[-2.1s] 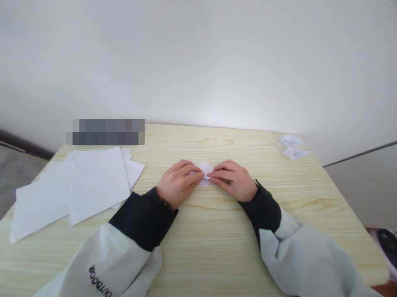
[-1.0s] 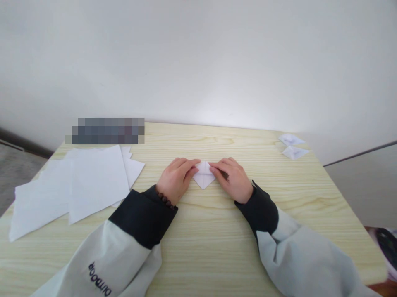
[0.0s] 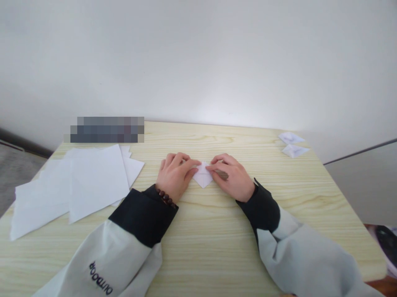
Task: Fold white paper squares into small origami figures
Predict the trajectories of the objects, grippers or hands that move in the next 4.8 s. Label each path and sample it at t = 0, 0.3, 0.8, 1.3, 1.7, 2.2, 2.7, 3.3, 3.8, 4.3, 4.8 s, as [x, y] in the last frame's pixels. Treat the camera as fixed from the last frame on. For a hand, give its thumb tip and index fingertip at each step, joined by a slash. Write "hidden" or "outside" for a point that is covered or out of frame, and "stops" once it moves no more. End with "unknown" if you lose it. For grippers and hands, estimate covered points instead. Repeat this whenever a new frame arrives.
small folded white origami paper: [203, 175] [203, 173] [204, 175] [202, 177] [203, 180] [205, 176] [202, 186] [207, 168] [203, 164] [205, 170] [206, 175]
left hand: [196, 169]/[199, 164] [199, 172]/[199, 164] [204, 170]/[201, 163] [207, 179]/[206, 174] [203, 174]/[206, 179] [201, 172]/[205, 174] [201, 172]/[202, 175] [199, 165]/[198, 165] [200, 167]/[197, 160] [198, 170]/[200, 166] [197, 170]/[199, 168]
right hand: [212, 172]/[206, 171] [211, 171]/[208, 164] [210, 170]/[210, 172] [209, 174]/[209, 174] [210, 175]/[210, 177] [213, 170]/[212, 173] [207, 179]/[208, 181] [216, 169]/[213, 167] [217, 170]/[212, 162] [213, 170]/[212, 171] [215, 172]/[208, 169]

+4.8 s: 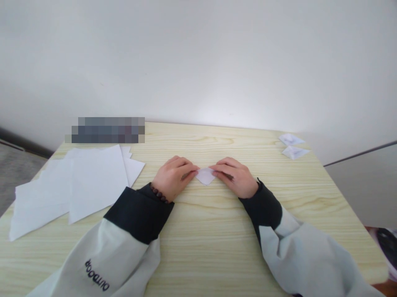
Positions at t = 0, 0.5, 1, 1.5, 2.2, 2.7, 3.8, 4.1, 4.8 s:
small folded white origami paper: [206, 176] [205, 176] [205, 178] [205, 167] [205, 171] [204, 170] [204, 174] [201, 173] [203, 176]
left hand: [197, 170]/[199, 169] [196, 175]/[202, 174] [201, 176]/[199, 170] [204, 165]/[200, 166] [207, 176]/[202, 170] [205, 171]/[201, 168] [201, 167]/[201, 181] [206, 176]/[205, 176] [203, 171]/[205, 181]
right hand: [215, 173]/[208, 170] [218, 176]/[208, 175] [214, 178]/[210, 173] [209, 166]/[210, 165] [208, 173]/[208, 174] [214, 168]/[215, 175] [215, 169]/[214, 178] [211, 175]/[209, 177] [214, 176]/[211, 185]

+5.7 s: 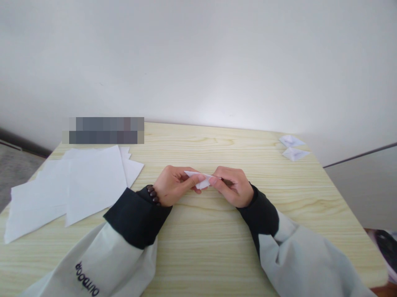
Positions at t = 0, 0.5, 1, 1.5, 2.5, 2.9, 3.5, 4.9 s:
left hand: [205, 176]/[204, 186] [208, 183]/[207, 183] [208, 184]/[207, 177] [208, 180]/[205, 183] [206, 179]/[207, 183] [203, 173]/[205, 188] [207, 178]/[209, 171] [202, 176]/[205, 158]
right hand: [211, 181]/[210, 189] [211, 180]/[209, 186] [212, 178]/[211, 185] [212, 179]/[210, 186] [212, 181]/[206, 187] [211, 181]/[208, 187] [208, 189]/[208, 189] [217, 177]/[212, 176]

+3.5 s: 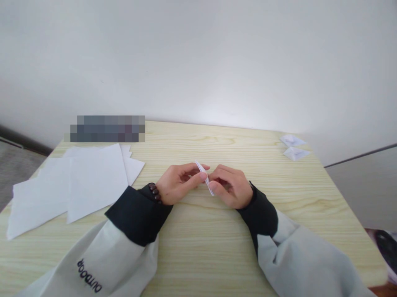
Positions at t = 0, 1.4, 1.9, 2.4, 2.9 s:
left hand: [208, 176]/[210, 170] [203, 174]/[206, 156] [206, 174]/[205, 165] stops
right hand: [209, 187]/[209, 188] [218, 175]/[213, 175] [217, 178]/[209, 176] [210, 177]/[212, 171] [212, 173]/[212, 172]

